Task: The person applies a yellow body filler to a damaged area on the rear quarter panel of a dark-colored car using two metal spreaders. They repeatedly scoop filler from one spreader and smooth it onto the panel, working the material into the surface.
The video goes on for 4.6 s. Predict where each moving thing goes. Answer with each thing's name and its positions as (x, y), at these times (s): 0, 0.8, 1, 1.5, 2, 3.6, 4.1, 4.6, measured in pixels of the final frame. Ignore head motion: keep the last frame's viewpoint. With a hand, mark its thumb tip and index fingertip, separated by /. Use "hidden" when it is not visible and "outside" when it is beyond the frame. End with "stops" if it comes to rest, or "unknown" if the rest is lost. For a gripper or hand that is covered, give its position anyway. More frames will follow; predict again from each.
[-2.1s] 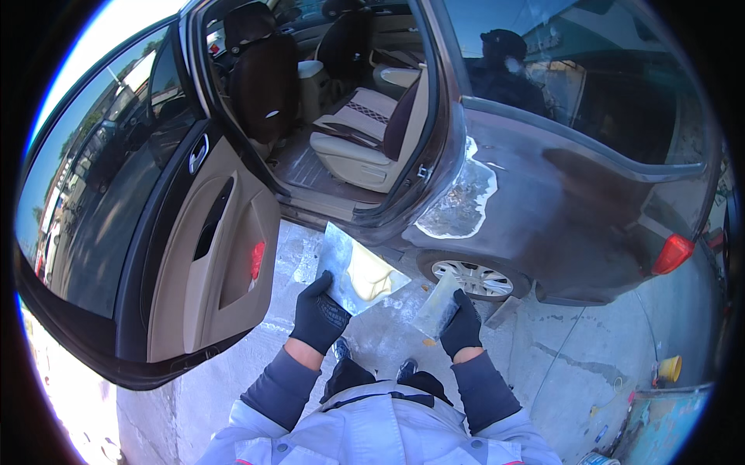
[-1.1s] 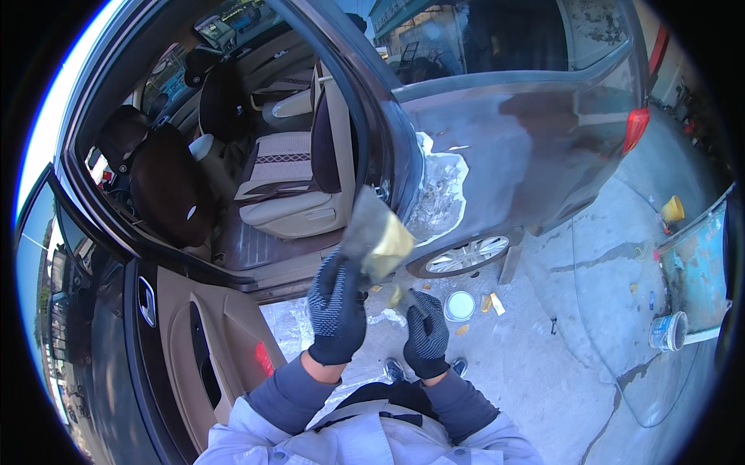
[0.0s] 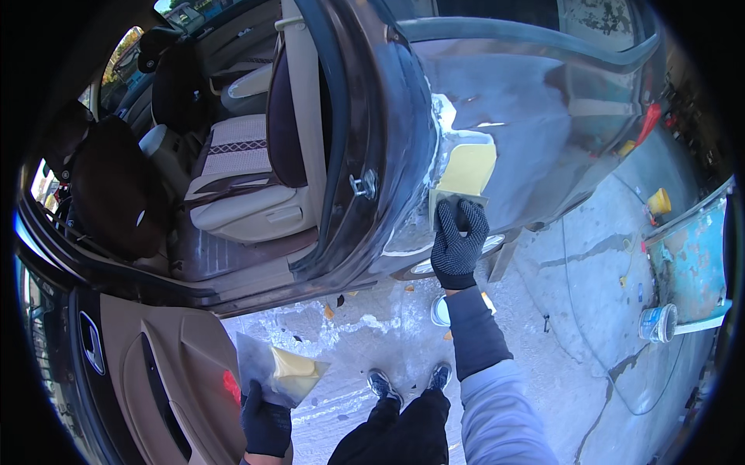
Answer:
metal spreader: (277, 371) (339, 284) (374, 283) (299, 260) (283, 321) (322, 325) (349, 309) (379, 317)
metal spreader: (459, 209) (423, 293) (404, 313) (461, 251) (475, 160) (441, 263) (428, 334) (412, 328)
left hand: (250, 384)/(258, 367) (322, 330)/(311, 305) (359, 330)/(364, 305) (288, 306)/(276, 281) (257, 340)/(264, 319) (290, 337)/(304, 319) (308, 316)/(313, 298) (357, 347)/(357, 331)
right hand: (444, 220)/(439, 204) (426, 307)/(426, 286) (407, 326)/(405, 306) (458, 271)/(459, 250) (468, 178)/(451, 158) (447, 277)/(443, 259) (436, 340)/(425, 321) (429, 325)/(428, 310)

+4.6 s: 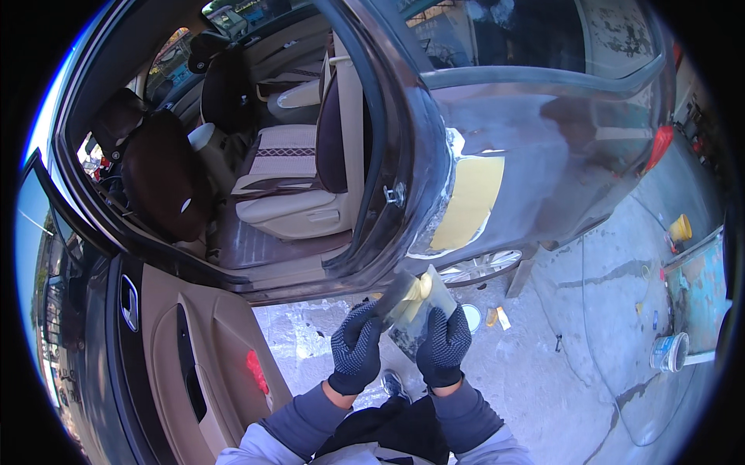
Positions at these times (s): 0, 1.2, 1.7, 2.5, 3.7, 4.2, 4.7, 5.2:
metal spreader: (397, 299) (348, 331) (348, 338) (353, 347) (362, 339) (357, 344) (383, 326) (406, 284)
metal spreader: (423, 312) (487, 175) (489, 219) (466, 262) (501, 212) (488, 247) (482, 260) (470, 301)
left hand: (376, 321)/(378, 308) (327, 337)/(330, 331) (331, 354)/(328, 339) (337, 364)/(335, 346) (339, 344)/(342, 339) (337, 350)/(341, 348) (358, 330)/(362, 322) (382, 298)/(382, 283)
right hand: (436, 310)/(438, 298) (485, 199)/(462, 176) (483, 234)/(469, 218) (466, 277)/(455, 262) (502, 228)/(485, 212) (486, 262)/(473, 249) (492, 274)/(487, 261) (472, 313)/(465, 297)

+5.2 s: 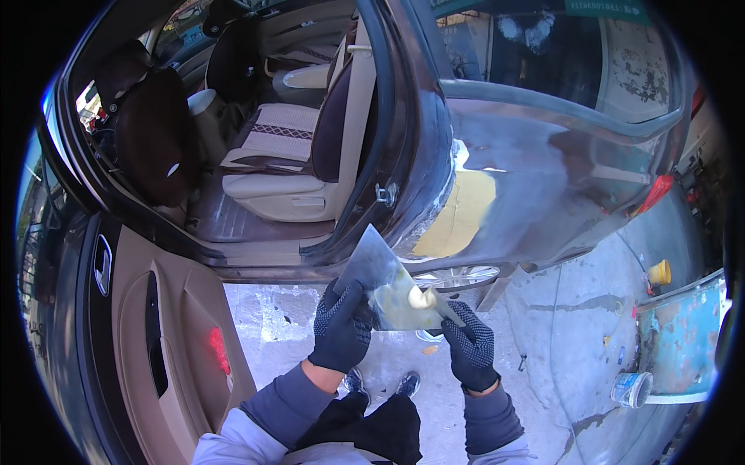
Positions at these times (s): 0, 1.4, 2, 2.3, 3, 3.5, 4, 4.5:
metal spreader: (385, 287) (325, 334) (321, 321) (309, 317) (295, 319) (325, 312) (341, 289) (361, 289)
metal spreader: (446, 313) (483, 193) (478, 213) (463, 239) (415, 271) (428, 298) (397, 327) (387, 308)
left hand: (358, 298)/(361, 283) (300, 341)/(305, 335) (297, 326)/(301, 319) (286, 320)/(291, 314) (273, 321)/(279, 315) (302, 312)/(306, 307) (316, 293)/(318, 279) (333, 303)/(337, 293)
right hand: (446, 325)/(442, 309) (473, 215)/(456, 186) (465, 229)/(454, 206) (450, 252)/(445, 232) (405, 284)/(401, 268) (442, 304)/(445, 291) (400, 333)/(394, 318) (402, 311)/(409, 298)

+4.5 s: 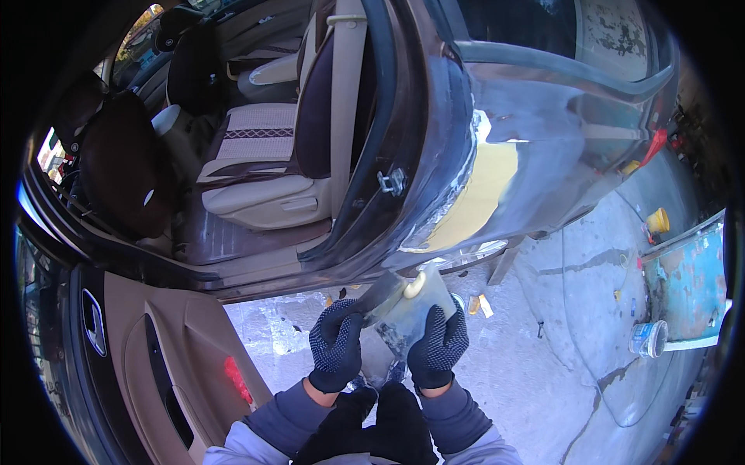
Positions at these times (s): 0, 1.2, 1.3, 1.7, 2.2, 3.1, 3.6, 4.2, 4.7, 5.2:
metal spreader: (383, 295) (383, 249) (383, 248) (382, 248) (383, 246) (380, 246) (372, 249) (385, 261) (370, 260) (400, 270)
metal spreader: (416, 310) (507, 155) (504, 152) (492, 136) (480, 181) (431, 233) (417, 245) (449, 268) (419, 291) (443, 275)
left hand: (355, 317)/(357, 305) (362, 244)/(373, 242) (360, 242)/(371, 241) (361, 242)/(371, 241) (366, 242)/(374, 239) (357, 239)/(369, 231) (352, 244)/(363, 237) (358, 263)/(362, 258) (359, 272)/(350, 258) (377, 276)/(378, 270)
right hand: (434, 311)/(437, 295) (522, 177)/(512, 160) (518, 171)/(510, 154) (513, 158)/(501, 139) (488, 198)/(475, 182) (424, 245)/(420, 231) (408, 258)/(406, 243) (453, 276)/(454, 263) (427, 295)/(426, 289) (454, 279)/(453, 268)

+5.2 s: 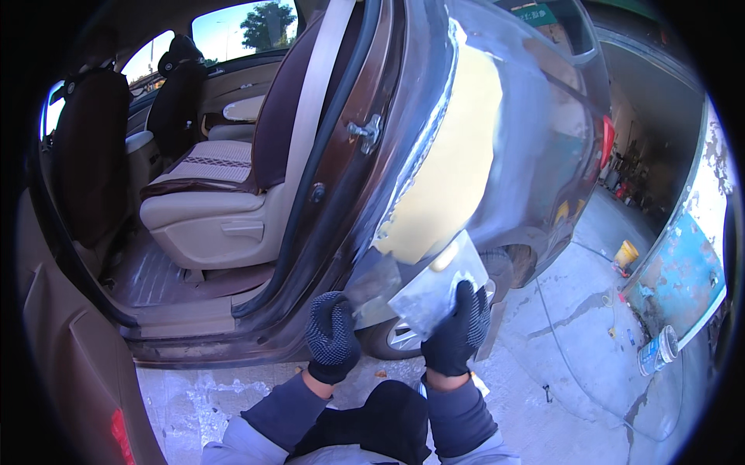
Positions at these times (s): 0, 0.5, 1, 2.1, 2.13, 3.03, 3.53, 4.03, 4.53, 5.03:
metal spreader: (374, 291) (349, 286) (350, 288) (350, 289) (351, 290) (346, 288) stops
metal spreader: (440, 285) (501, 85) (477, 56) (455, 112) (454, 119) (403, 250) (424, 248) (507, 81) (479, 53) (487, 159)
left hand: (340, 303)/(340, 293) (319, 276)/(332, 279) (315, 276)/(332, 279) (321, 278)/(332, 281) (322, 278)/(333, 282) (316, 275)/(329, 274) (316, 277)/(329, 274) (324, 279)/(329, 269) (308, 278)/(321, 268) (309, 278)/(323, 263)
right hand: (459, 284)/(452, 273) (520, 110)/(506, 86) (496, 72)/(480, 54) (466, 136)/(453, 110) (462, 146)/(449, 120) (395, 276)/(387, 248) (437, 277)/(424, 248) (521, 105)/(513, 83) (497, 65)/(482, 51) (503, 179)/(496, 161)

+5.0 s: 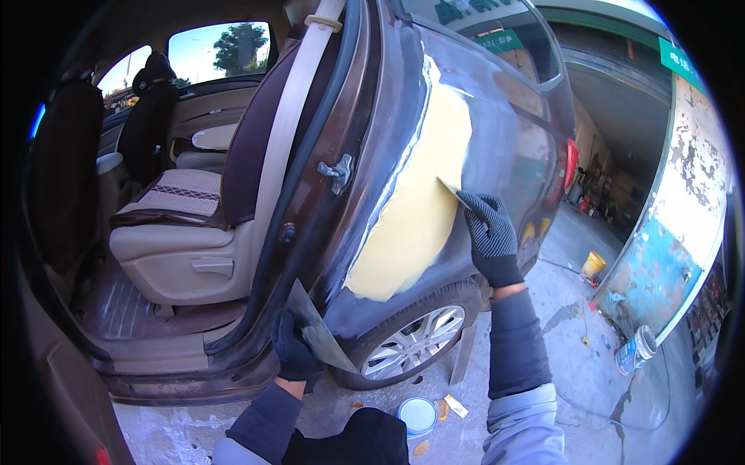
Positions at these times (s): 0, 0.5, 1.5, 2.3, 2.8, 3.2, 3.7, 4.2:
metal spreader: (317, 330) (315, 328) (335, 335) (343, 327) (325, 328) stops
metal spreader: (455, 194) (410, 269) (422, 331) (386, 339) (474, 148) (452, 89) (441, 96) (444, 104)
left hand: (281, 315)/(294, 300) (281, 314)/(296, 301) (292, 339)/(295, 327) (315, 347)/(314, 340) (289, 313)/(302, 312) (290, 316)/(303, 317) (291, 318)/(307, 326) (290, 318)/(306, 325)
right hand: (471, 213)/(464, 196) (417, 290)/(413, 271) (430, 349)/(434, 328) (401, 342)/(402, 326) (481, 175)/(480, 152) (469, 103)/(456, 88) (464, 111)/(447, 97) (468, 120)/(449, 101)

